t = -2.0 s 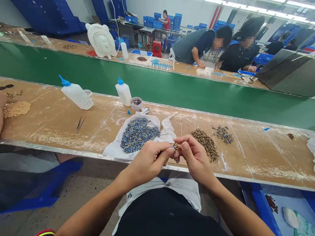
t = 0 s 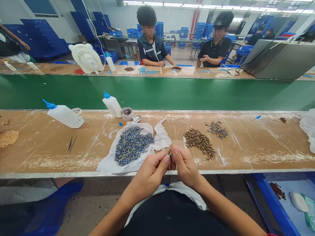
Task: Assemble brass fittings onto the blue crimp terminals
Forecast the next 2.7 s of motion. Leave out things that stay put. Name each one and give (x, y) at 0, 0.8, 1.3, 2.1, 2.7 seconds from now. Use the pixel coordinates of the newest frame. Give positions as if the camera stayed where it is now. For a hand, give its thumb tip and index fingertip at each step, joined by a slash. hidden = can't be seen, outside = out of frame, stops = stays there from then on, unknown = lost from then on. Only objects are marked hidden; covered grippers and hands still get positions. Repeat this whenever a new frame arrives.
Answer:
blue crimp terminal: (169, 155) (177, 162) (169, 152) (174, 151) (176, 156)
small brass fitting: (171, 154) (171, 151) (171, 149) (176, 150) hidden
left hand: (172, 158)/(168, 172) (181, 164)/(177, 179) (168, 153)/(165, 167) (174, 154)/(173, 164) (176, 157)/(175, 167)
right hand: (173, 149)/(173, 165) (179, 159)/(181, 173) (185, 139)/(180, 159) (178, 147)/(177, 160) (178, 153)/(178, 163)

